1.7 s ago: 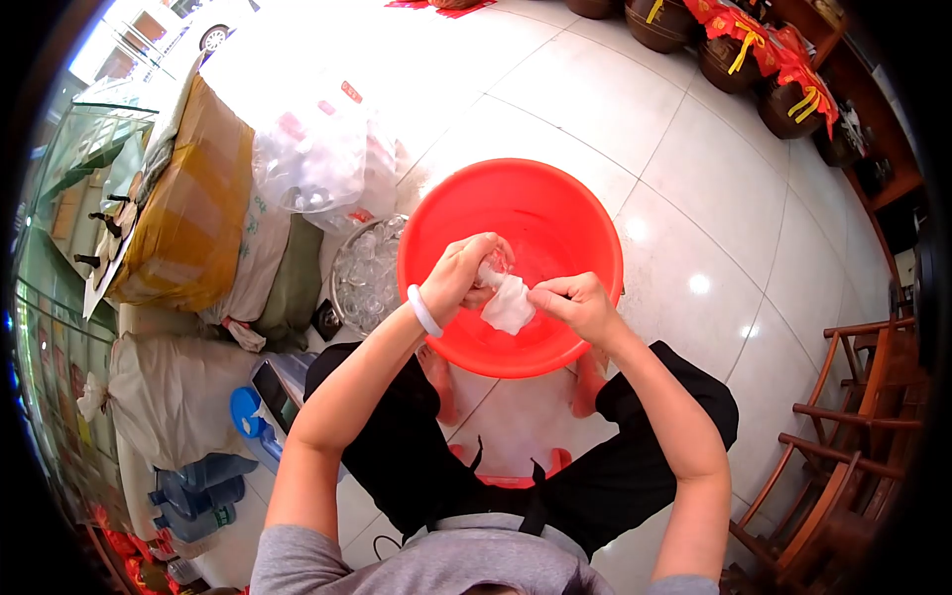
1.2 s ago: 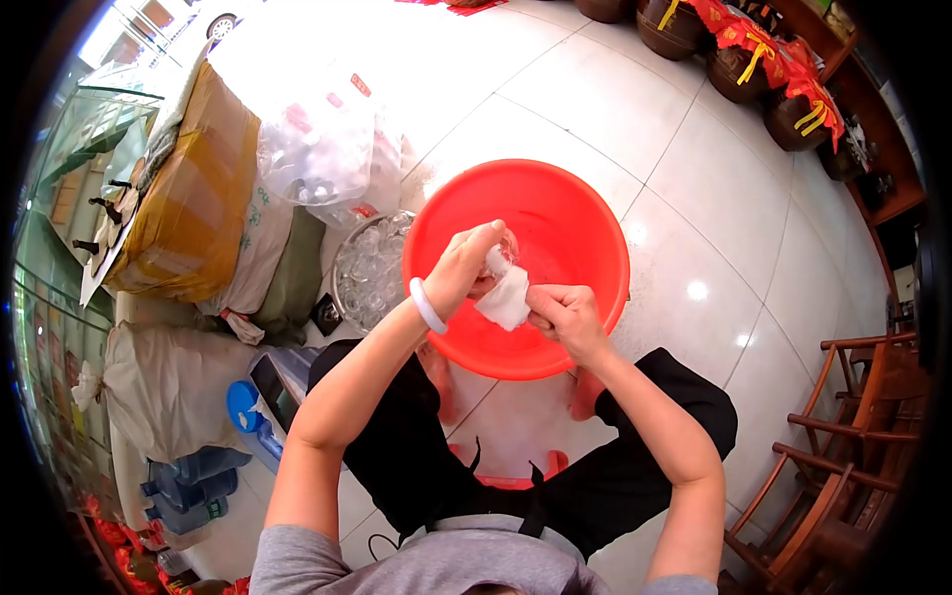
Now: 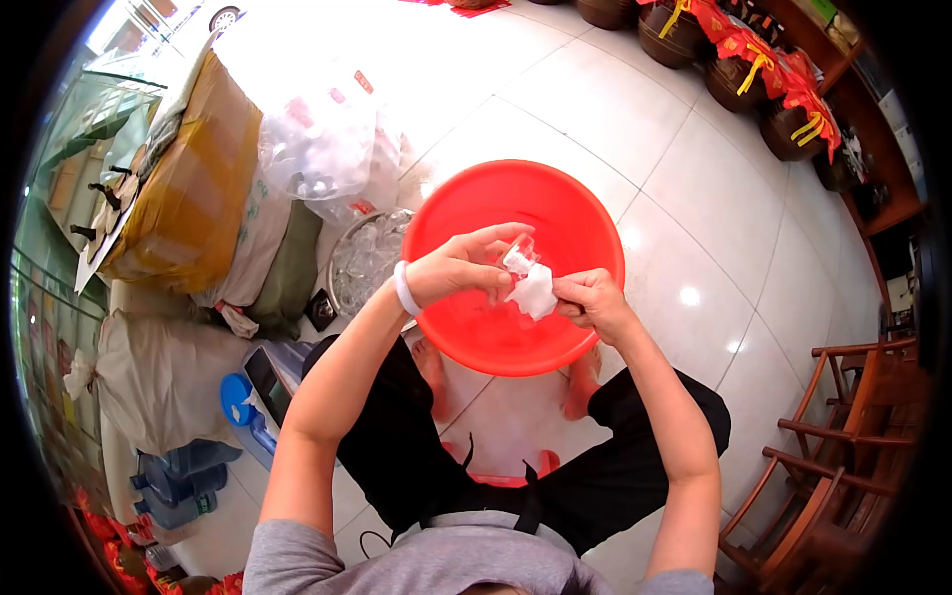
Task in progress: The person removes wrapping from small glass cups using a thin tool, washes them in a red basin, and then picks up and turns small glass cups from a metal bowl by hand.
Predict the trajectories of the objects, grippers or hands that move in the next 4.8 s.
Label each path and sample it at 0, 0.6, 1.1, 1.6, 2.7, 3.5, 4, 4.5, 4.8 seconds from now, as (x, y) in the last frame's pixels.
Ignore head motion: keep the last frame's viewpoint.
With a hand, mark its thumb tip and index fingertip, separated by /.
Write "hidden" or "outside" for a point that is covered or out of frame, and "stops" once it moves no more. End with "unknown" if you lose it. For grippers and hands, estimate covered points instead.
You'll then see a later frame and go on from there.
small clear glass cup: (516, 256) (504, 259) (497, 273) (500, 278) (505, 283) (487, 247) (493, 254) (500, 263) (503, 263)
thin metal tool with crumpled white wrapping: (533, 289) (521, 287) (523, 296) (519, 302) (531, 301) (570, 262) (571, 259) (564, 264) (554, 273)
left hand: (509, 264)/(526, 239) (490, 240)/(510, 251) (501, 244)/(497, 288) (505, 251)/(512, 267) (502, 256)/(505, 280) (475, 255)/(488, 230) (478, 252)/(506, 236) (486, 270)/(516, 238) (492, 269)/(519, 241)
right hand: (553, 281)/(546, 301) (546, 289)/(539, 299) (543, 289)/(540, 300) (537, 286)/(540, 305) (537, 296)/(547, 304) (584, 272)/(589, 296) (590, 271)/(593, 285) (588, 279)/(595, 289) (579, 287)/(586, 294)

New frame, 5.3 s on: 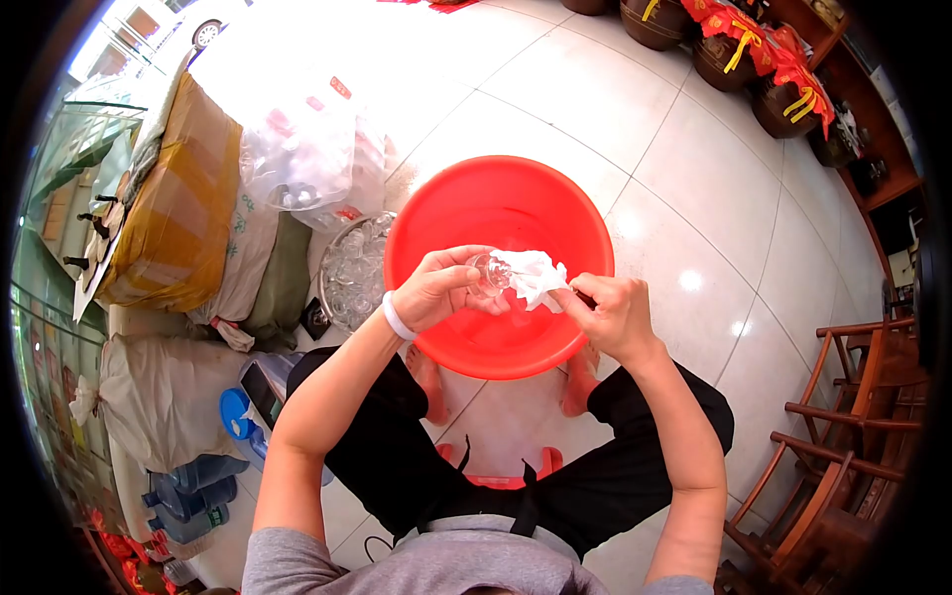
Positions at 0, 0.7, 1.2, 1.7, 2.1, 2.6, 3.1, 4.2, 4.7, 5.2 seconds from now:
small clear glass cup: (492, 272) (489, 279) (475, 278) (488, 273) (506, 287) (521, 297) (515, 284) hidden hidden (489, 249)
thin metal tool with crumpled white wrapping: (534, 277) (532, 282) (534, 270) (521, 288) (523, 278) (528, 253) (571, 246) (555, 253) (554, 254) (563, 245)
left hand: (475, 272)/(498, 251) (475, 269)/(500, 262) (455, 279)/(501, 250) (475, 273)/(509, 256) (502, 274)/(528, 264) (513, 281)/(532, 285) (503, 274)/(529, 276) (474, 265)/(471, 266) (479, 267)/(478, 266) (496, 236)/(496, 243)
right hand: (559, 292)/(576, 300) (554, 296)/(576, 303) (562, 289)/(580, 297) (544, 304)/(560, 308) (534, 298)/(539, 303) (532, 283)/(538, 269) (570, 257)/(572, 277) (561, 271)/(569, 266) (560, 273)/(568, 265) (565, 265)/(575, 262)

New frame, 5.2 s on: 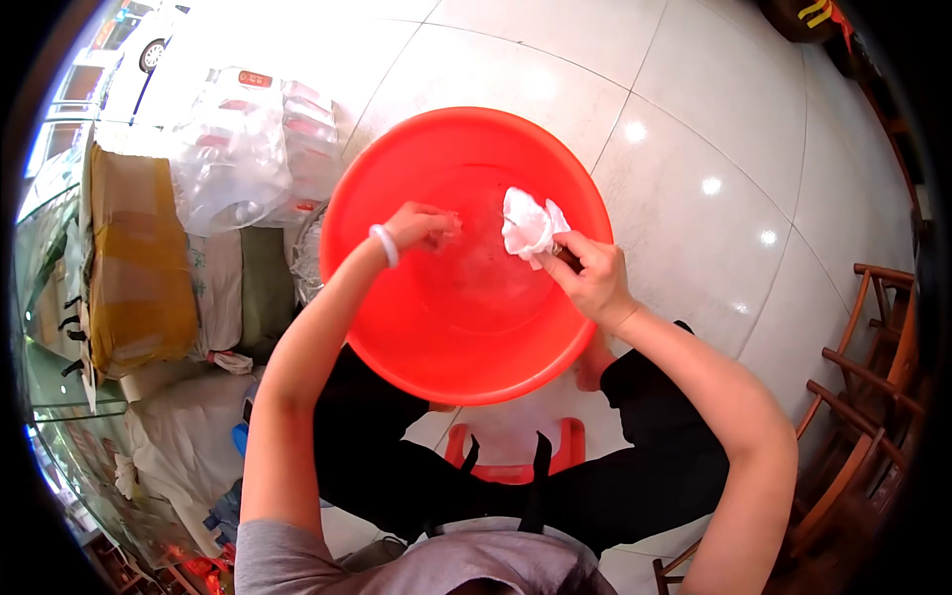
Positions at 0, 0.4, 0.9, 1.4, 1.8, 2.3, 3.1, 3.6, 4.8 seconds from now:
small clear glass cup: (446, 234) (450, 278) (450, 282) (461, 290) (247, 268) (386, 317) hidden hidden hidden
left hand: (450, 217)/(455, 223) (461, 256)/(452, 275) (446, 246)/(459, 280) (460, 320)/(457, 294) (262, 280)/(248, 261) (396, 329)/(383, 310) (387, 261)/(380, 253) (376, 288)/(365, 277) (322, 307)/(310, 316)
right hand: (537, 258)/(552, 250) (539, 252)/(553, 246) (538, 257)/(553, 250) (543, 247)/(552, 249) stops

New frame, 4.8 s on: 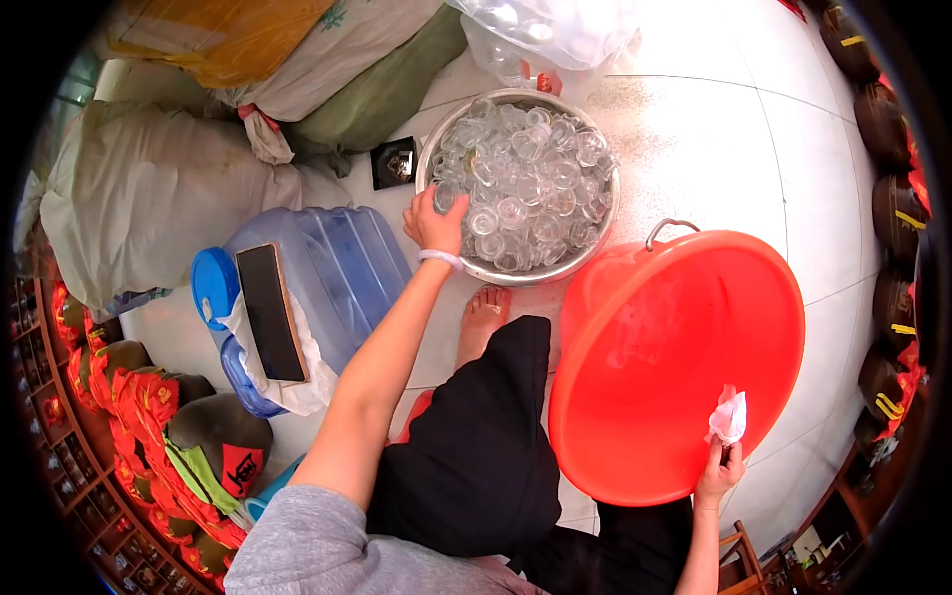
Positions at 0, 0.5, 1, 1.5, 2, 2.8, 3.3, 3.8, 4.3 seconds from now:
small clear glass cup: (446, 198) (476, 198) (551, 217) (564, 245) (562, 239) (566, 237) (562, 249) (572, 264) (553, 259)
left hand: (463, 201)/(434, 189) (444, 192)/(489, 182) (501, 200)/(580, 231) (524, 215)/(583, 248) (521, 217)/(578, 237) (536, 240)/(573, 213) (536, 266)/(569, 220) (565, 294)/(571, 231) (555, 284)/(549, 242)

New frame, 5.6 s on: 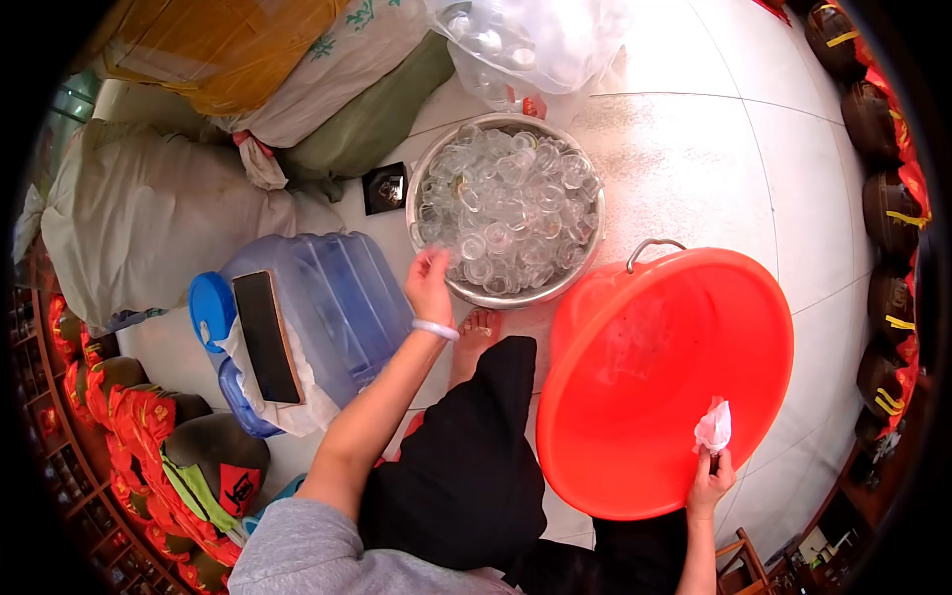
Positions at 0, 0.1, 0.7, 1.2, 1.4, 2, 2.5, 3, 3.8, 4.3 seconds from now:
small clear glass cup: (434, 253) (427, 233) (426, 229) hidden hidden hidden hidden hidden hidden hidden
small clear glass cup: (473, 247) (473, 247) (473, 247) (473, 247) (459, 243) (491, 247) (505, 253) (513, 266) (523, 279) (520, 282)
left hand: (445, 252)/(442, 248) (428, 231)/(426, 229) (440, 227)/(420, 218) (483, 260)/(461, 232) (479, 252)/(454, 227) (460, 233)/(512, 248) (478, 247)/(523, 263) (484, 252)/(529, 254) (490, 254)/(536, 261) (498, 270)/(529, 257)

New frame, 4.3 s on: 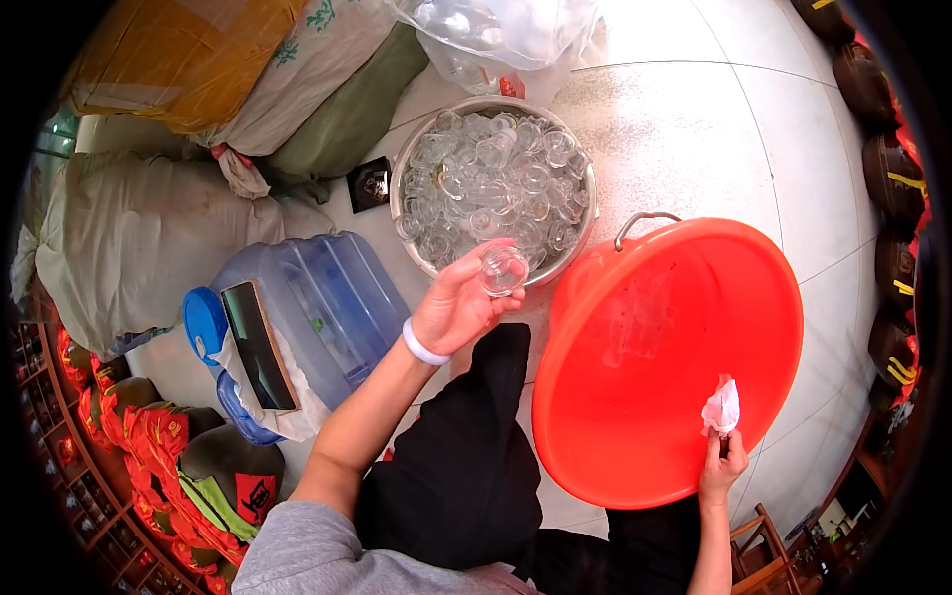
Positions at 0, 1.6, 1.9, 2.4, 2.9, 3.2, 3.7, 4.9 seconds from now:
small clear glass cup: hidden hidden (502, 240) (502, 248) (499, 247) (507, 249) (501, 261) (494, 193)
left hand: (476, 259)/(511, 242) (513, 217)/(505, 178) (507, 252)/(495, 227) (479, 249)/(520, 240) (468, 233)/(520, 240) (470, 236)/(521, 240) (502, 260)/(506, 246) (504, 223)/(521, 198)

